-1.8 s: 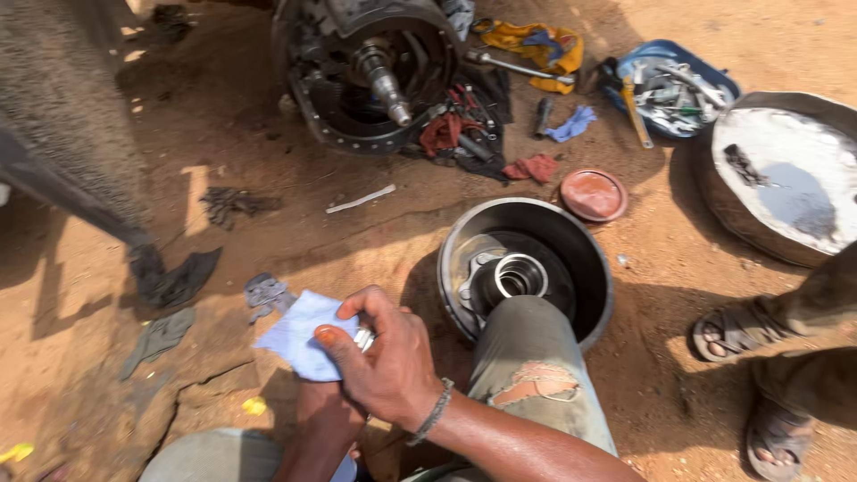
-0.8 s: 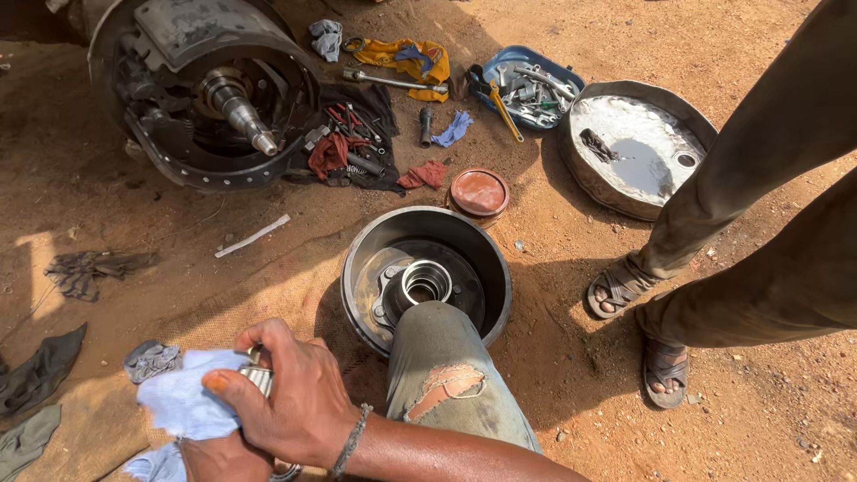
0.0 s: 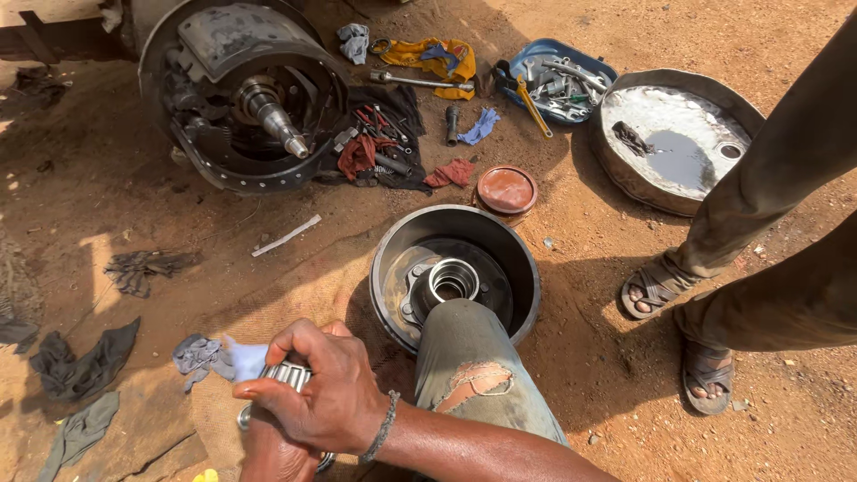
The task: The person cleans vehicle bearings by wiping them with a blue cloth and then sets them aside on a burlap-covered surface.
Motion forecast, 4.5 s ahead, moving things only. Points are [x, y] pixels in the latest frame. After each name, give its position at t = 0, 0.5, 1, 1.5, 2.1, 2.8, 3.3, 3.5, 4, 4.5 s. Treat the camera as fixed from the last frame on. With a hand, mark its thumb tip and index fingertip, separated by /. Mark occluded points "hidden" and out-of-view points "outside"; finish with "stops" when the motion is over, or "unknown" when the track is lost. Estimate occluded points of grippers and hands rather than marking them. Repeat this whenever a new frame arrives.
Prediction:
large tapered roller bearing: [285, 378] [308, 364] [279, 362] [291, 355] [286, 365] [260, 380] [290, 373] [270, 371] [282, 375] [269, 377]
light blue wiping cloth: [248, 360] [262, 371] [247, 413] [235, 363] [266, 385] [252, 376] [255, 350] [255, 371] [251, 352] [248, 365]
left hand: [292, 362]/[300, 347] [320, 371]/[312, 355] [312, 354]/[312, 343] [311, 377]/[301, 351] [303, 364]/[306, 351] [306, 369]/[309, 352] [295, 364]/[297, 355] [290, 363]/[298, 353] [310, 389]/[304, 380] [287, 364]/[286, 348]
right hand: [243, 388]/[281, 354] [249, 388]/[285, 353] [239, 375]/[277, 345] [241, 371]/[273, 347] [247, 367]/[275, 356] [247, 359]/[276, 352] [238, 405]/[278, 337] [227, 432]/[268, 345] [233, 422]/[277, 355] [226, 401]/[263, 348]

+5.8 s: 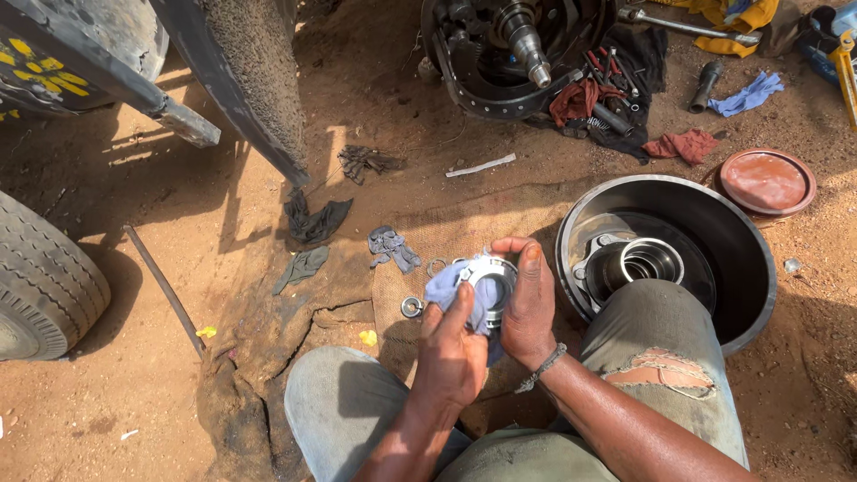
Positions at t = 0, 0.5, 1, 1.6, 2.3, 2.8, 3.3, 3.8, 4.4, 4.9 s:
large tapered roller bearing: [487, 291] [443, 311] [539, 310] [460, 335] [536, 326] [539, 321] [538, 368] [537, 379] [544, 400] [539, 405]
light blue wiping cloth: [459, 295] [493, 318] [491, 335] [542, 349] [639, 361] [609, 366] [643, 367] [660, 380] [668, 362] [650, 349]
left hand: [464, 289]/[475, 269] [395, 292]/[425, 277] [367, 325]/[350, 298] [476, 351]/[460, 288] [574, 363]/[565, 362] [566, 356]/[565, 353] [517, 329]/[538, 322] [521, 342]/[540, 336] [533, 357]/[554, 354] [530, 358]/[552, 354]
right hand: [524, 250]/[496, 254] [493, 325]/[490, 285] [536, 305]/[525, 295] [570, 343]/[541, 303] [682, 346]/[678, 308] [594, 364]/[588, 336] [578, 356]/[583, 344] [567, 382]/[570, 354] [565, 373]/[558, 356] [561, 396]/[543, 374]

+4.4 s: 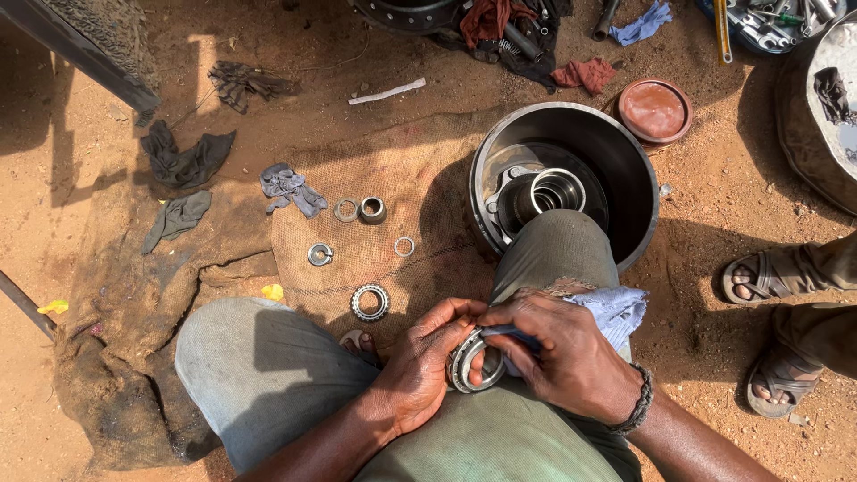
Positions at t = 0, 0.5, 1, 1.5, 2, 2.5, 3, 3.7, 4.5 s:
large tapered roller bearing: [475, 360] [470, 365] [470, 320] [473, 321] [478, 318] [459, 307] [456, 294] [447, 297] [459, 280]
light blue wiping cloth: [599, 316] [583, 304] [554, 333] [521, 340] [517, 309] [498, 338] [510, 343] [641, 331] [518, 337]
left hand: [464, 318]/[484, 312] [460, 319]/[481, 312] [447, 300]/[460, 281] [454, 288]/[474, 288] [466, 299]/[470, 263] [434, 279]/[448, 259] [439, 278]/[444, 258] [443, 268]/[450, 247] [470, 305]/[447, 248]
right hand: [500, 335]/[493, 318] [496, 358]/[479, 338] [496, 317]/[487, 307] [500, 291]/[489, 286] [508, 280]/[503, 268] [488, 308]/[480, 290] [489, 301]/[479, 294] [535, 314]/[529, 301] [488, 294]/[484, 291]

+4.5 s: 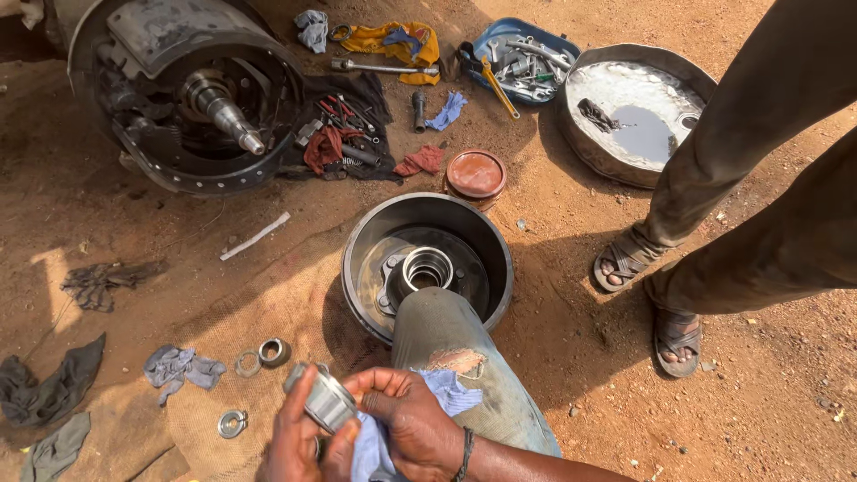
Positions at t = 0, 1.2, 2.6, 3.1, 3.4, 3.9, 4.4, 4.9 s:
large tapered roller bearing: [321, 398] [327, 386] hidden outside hidden outside [276, 459] [290, 419]
light blue wiping cloth: [395, 426] [421, 413] hidden [328, 433] [307, 447] outside [342, 373] [388, 428]
right hand: [351, 398]/[347, 397] [352, 398]/[340, 396] [348, 413]/[340, 411] [335, 433]/[323, 433] unknown

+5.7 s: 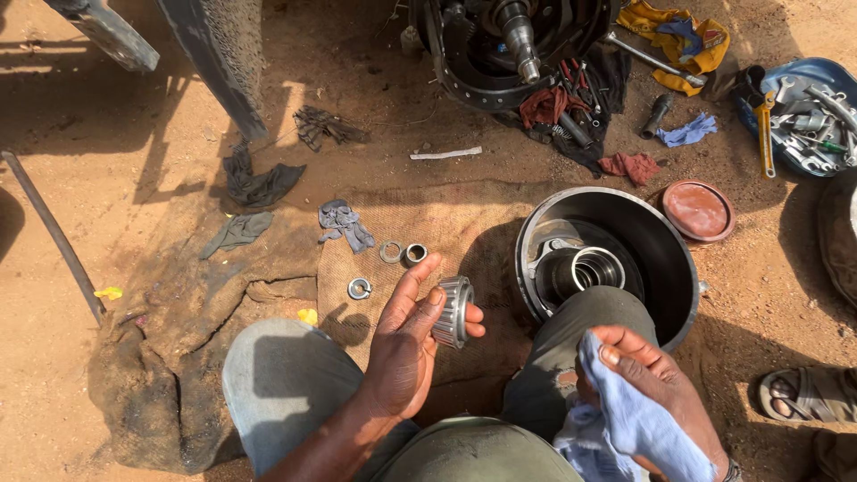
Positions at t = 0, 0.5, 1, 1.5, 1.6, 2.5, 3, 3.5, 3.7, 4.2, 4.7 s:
large tapered roller bearing: [453, 311] [511, 311] [489, 332] [480, 333] [483, 336] [484, 354] [475, 355] [474, 339] [464, 338] [478, 344] [469, 357]
light blue wiping cloth: [623, 418] [525, 366] [519, 401] [549, 387] [540, 380] [523, 396] [521, 415] [548, 414] [546, 417] [514, 404] [518, 388]
left hand: [451, 302]/[442, 254] [446, 325]/[469, 275] [431, 288]/[494, 291] [414, 293]/[472, 295] [421, 296]/[474, 297] [453, 319]/[488, 315] [451, 294]/[486, 322] [447, 282]/[484, 305] [439, 284]/[475, 303] [464, 323]/[486, 304] [447, 300]/[481, 318]
right hand: [605, 356]/[585, 344] [510, 338]/[529, 299] [519, 332]/[510, 305] [538, 337]/[535, 325] [522, 334]/[523, 320] [510, 342]/[513, 336] [486, 383]/[484, 365] [481, 384]/[477, 370] [486, 384]/[478, 368] [487, 358]/[494, 352] [498, 355]/[512, 351]

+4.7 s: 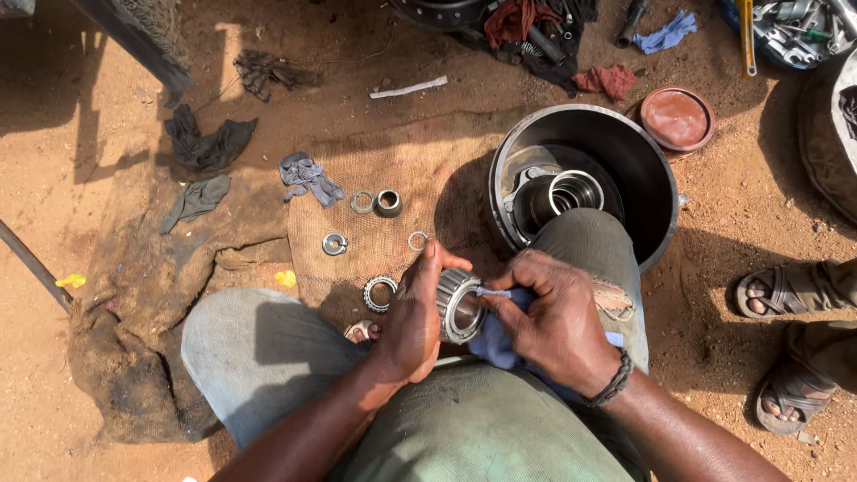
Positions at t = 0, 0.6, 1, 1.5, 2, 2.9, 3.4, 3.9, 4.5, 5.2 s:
large tapered roller bearing: [458, 307] [443, 314] [407, 328] [441, 269] [489, 186] [370, 195] [355, 214] stops
light blue wiping cloth: [506, 335] [554, 345] [455, 280] [476, 233] [481, 225] [470, 333] [466, 299] [447, 251] [468, 198] [483, 244]
steel axle nut: [333, 244] [333, 244] [333, 244] [333, 244] [333, 244] [358, 243] [365, 242] [392, 234] [510, 204] hidden
left hand: [425, 251]/[464, 266] [442, 268]/[468, 285] [403, 265]/[439, 248] [457, 230]/[471, 187] [437, 220]/[459, 177] [378, 226]/[363, 217] [369, 245]/[351, 227] [389, 243]/[391, 237] [440, 225]/[442, 216] [450, 237]/[460, 216]
right hand: [483, 303]/[497, 297] [547, 310]/[539, 299] [544, 269]/[538, 246] [502, 264]/[480, 233] [491, 253]/[488, 209] [481, 336]/[469, 323] [480, 305]/[475, 301] [477, 228]/[459, 231] [551, 159]/[505, 173] [494, 299]/[505, 244]

